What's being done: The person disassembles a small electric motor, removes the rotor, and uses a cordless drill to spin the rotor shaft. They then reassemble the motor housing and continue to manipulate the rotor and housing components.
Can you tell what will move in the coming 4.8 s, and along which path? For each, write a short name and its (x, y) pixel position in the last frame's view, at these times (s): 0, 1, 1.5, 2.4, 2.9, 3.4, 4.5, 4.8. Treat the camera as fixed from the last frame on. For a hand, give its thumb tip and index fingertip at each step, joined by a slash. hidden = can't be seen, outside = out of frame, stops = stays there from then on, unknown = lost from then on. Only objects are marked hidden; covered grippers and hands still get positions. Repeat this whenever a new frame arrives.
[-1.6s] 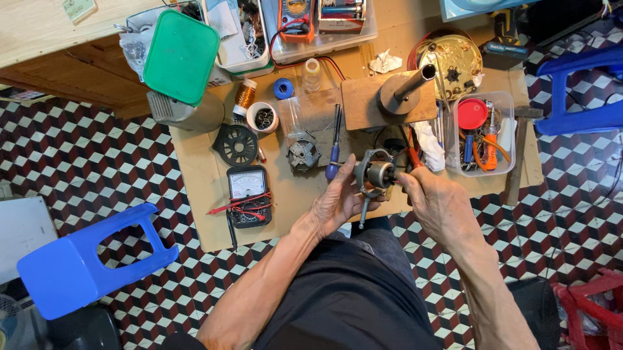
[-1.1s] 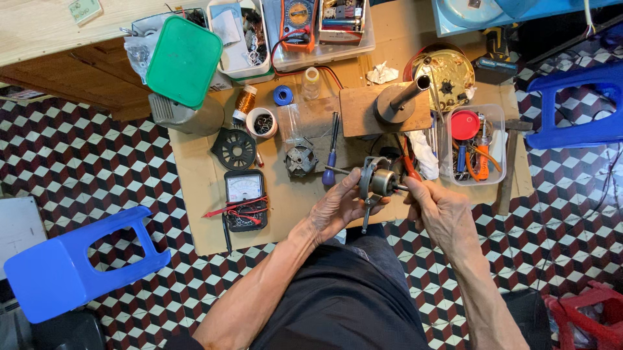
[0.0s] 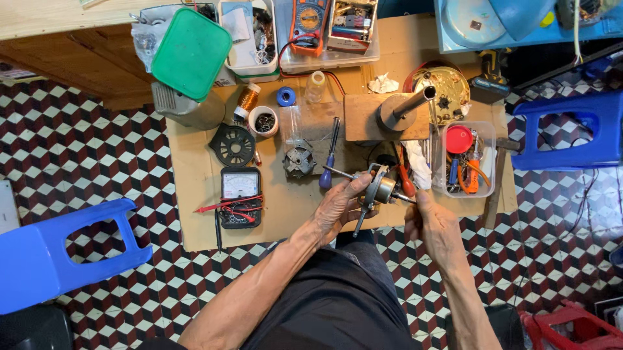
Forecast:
motor front housing with rotor and shaft: (377, 188) (335, 181) (310, 206) (302, 216) (332, 201) (344, 193) (348, 195) (351, 192)
motor stator with copper windings and wire lead: hidden (611, 19) (611, 19) (521, 98) (393, 186) (394, 182) (371, 191) (372, 192)
left hand: (363, 179)/(376, 179) (315, 170)/(336, 169) (307, 175)/(328, 169) (279, 222)/(296, 209) (314, 204)/(333, 198) (329, 195)/(342, 190) (342, 197)/(344, 185) (343, 192)/(347, 184)
right hand: (423, 200)/(411, 218) (389, 177)/(380, 185) (528, 91)/(584, 78) (490, 104)/(529, 87) (403, 197)/(402, 166) (412, 184)/(399, 162) (373, 199)/(380, 166) (375, 195)/(381, 169)

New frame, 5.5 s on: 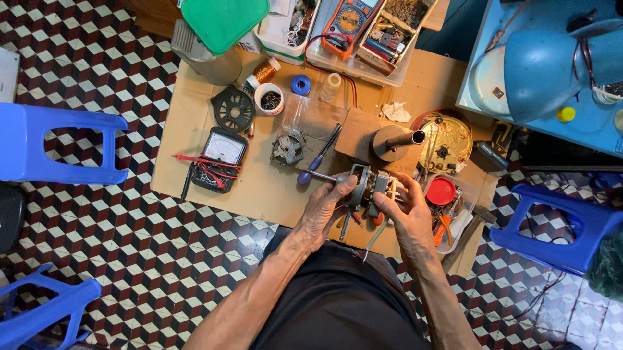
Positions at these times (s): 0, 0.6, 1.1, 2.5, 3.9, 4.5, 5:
motor front housing with rotor and shaft: (355, 186) (359, 189) (360, 188) (394, 236) (379, 250) (382, 251) (392, 256)
motor stator with copper windings and wire lead: (381, 192) (382, 195) (381, 194) (415, 253) (397, 261) (402, 264) (413, 263)
left hand: (349, 180)/(359, 183) (350, 183)/(360, 184) (357, 188)/(357, 172) (399, 248)/(402, 223) (386, 250)/(390, 234) (393, 257)/(394, 236) (394, 261)/(388, 233)
right hand: (380, 197)/(394, 175) (378, 200)/(395, 177) (378, 201)/(389, 175) (408, 265)/(428, 232) (378, 286)/(413, 245) (385, 290)/(416, 246) (406, 284)/(419, 245)

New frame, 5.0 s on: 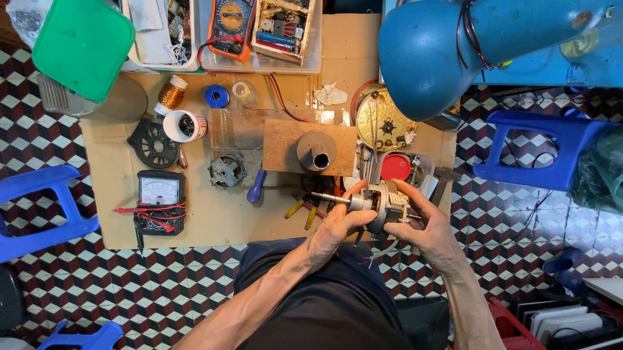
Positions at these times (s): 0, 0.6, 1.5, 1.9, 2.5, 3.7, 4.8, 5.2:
motor front housing with rotor and shaft: (370, 206) (376, 206) (377, 204) (394, 209) (411, 225) (421, 228) (366, 231) (371, 232)
motor stator with copper windings and wire lead: (393, 206) (398, 210) (396, 208) (405, 211) (419, 225) (421, 224) (384, 231) (384, 232)
left hand: (370, 212)/(363, 183) (370, 218)/(364, 186) (369, 214)/(373, 206) (379, 228)/(377, 198) (389, 250)/(391, 206) (387, 260)/(390, 214) (357, 243)/(359, 216) (366, 249)/(361, 215)
right hand: (390, 229)/(397, 185) (403, 222)/(393, 188) (402, 208)/(391, 203) (427, 212)/(410, 201) (443, 227)/(416, 211) (444, 220)/(408, 196) (394, 240)/(370, 208) (401, 236)/(374, 214)

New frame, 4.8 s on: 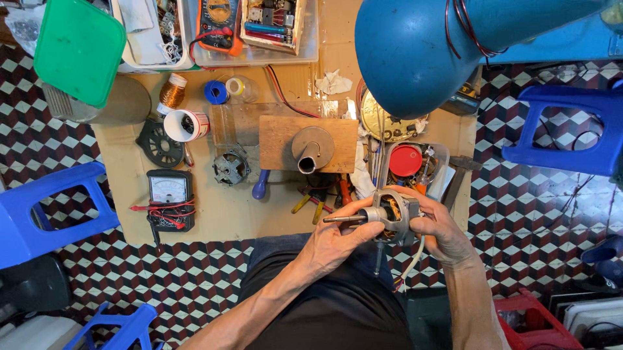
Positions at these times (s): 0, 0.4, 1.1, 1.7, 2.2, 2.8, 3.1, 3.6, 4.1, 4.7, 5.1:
motor front housing with rotor and shaft: (386, 215) (391, 216) (414, 207) (425, 205) (417, 204) (414, 201) (413, 202) (382, 197) (370, 197) stops
motor stator with copper windings and wire lead: (405, 215) (405, 216) (421, 211) (428, 211) (422, 209) (418, 205) (418, 206) (401, 202) (394, 202) stops
left hand: (376, 228)/(378, 199) (385, 234)/(380, 199) (403, 252)/(390, 186) (410, 245)/(408, 188) (407, 245)/(400, 189) (402, 238)/(394, 187) (408, 234)/(395, 188) (385, 194)/(379, 190) (370, 201)/(368, 175) (370, 218)/(369, 179) (375, 214)/(368, 169)
right hand: (417, 224)/(390, 191) (425, 220)/(395, 197) (450, 209)/(421, 190) (460, 203)/(429, 188) (453, 205)/(424, 188) (450, 203)/(424, 188) (450, 203)/(426, 188) (417, 207)/(401, 188) (396, 212)/(395, 177) (386, 220)/(394, 179) (386, 221)/(396, 175)

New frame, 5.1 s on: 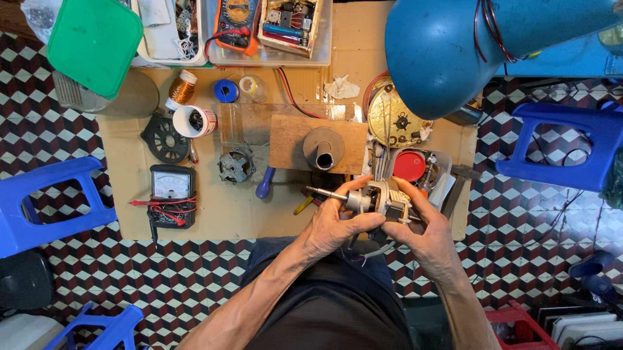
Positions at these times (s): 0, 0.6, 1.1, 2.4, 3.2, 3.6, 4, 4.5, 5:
motor front housing with rotor and shaft: (368, 202) (377, 211) (386, 210) (431, 208) (430, 209) (439, 216) (401, 216) (361, 211) (325, 201)
motor stator with copper windings and wire lead: (393, 206) (402, 209) (402, 209) (431, 214) (430, 215) (440, 221) (418, 216) (386, 210) (343, 199)
left hand: (377, 220)/(370, 177) (391, 251)/(372, 176) (400, 247)/(369, 175) (426, 247)/(409, 184) (432, 248)/(405, 179) (438, 255)/(417, 185) (411, 240)/(388, 195) (369, 224)/(354, 191) (316, 190)/(343, 182)
right hand: (387, 228)/(397, 184) (405, 240)/(402, 185) (416, 233)/(397, 183) (459, 214)/(440, 192) (464, 223)/(437, 185) (460, 219)/(432, 189) (434, 230)/(412, 192) (383, 231)/(387, 190) (344, 226)/(366, 171)

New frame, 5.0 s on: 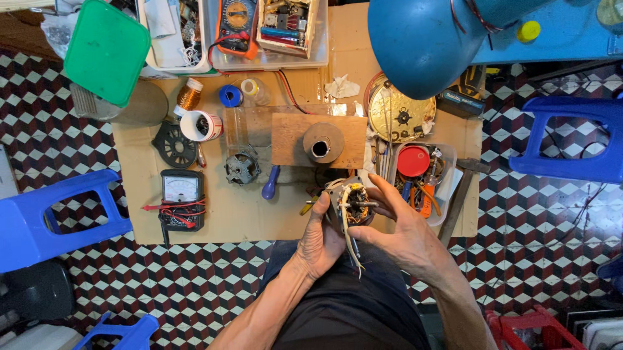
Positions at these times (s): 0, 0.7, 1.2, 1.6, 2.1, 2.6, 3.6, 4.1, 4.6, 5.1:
motor front housing with rotor and shaft: (334, 206) (334, 203) (319, 202) (307, 210) (293, 218) (293, 205) (299, 172) (253, 196) (249, 213) (268, 184)
motor stator with copper windings and wire lead: (351, 203) (336, 194) (321, 194) (309, 202) (294, 210) (305, 203) (316, 171) (266, 190) (259, 205) (282, 179)
metal motor rear end cover: (241, 168) (241, 168) (241, 168) (241, 168) (241, 168) (241, 168) (241, 168) (241, 168) (214, 148) (278, 169)
left hand: (324, 195)/(351, 187) (308, 179)/(348, 184) (293, 176)/(332, 181) (281, 185)/(321, 191) (267, 192)/(308, 199) (284, 193)/(309, 193) (297, 157)/(320, 157) (240, 190)/(263, 176) (229, 208)/(256, 192) (250, 182)/(279, 163)
right hand: (353, 230)/(373, 174) (356, 204)/(355, 185) (344, 203)/(343, 187) (331, 212)/(330, 195) (312, 222)/(314, 200) (319, 213)/(325, 205) (334, 170)/(343, 179) (294, 148)/(296, 121) (298, 151)/(268, 110) (345, 182)/(364, 124)

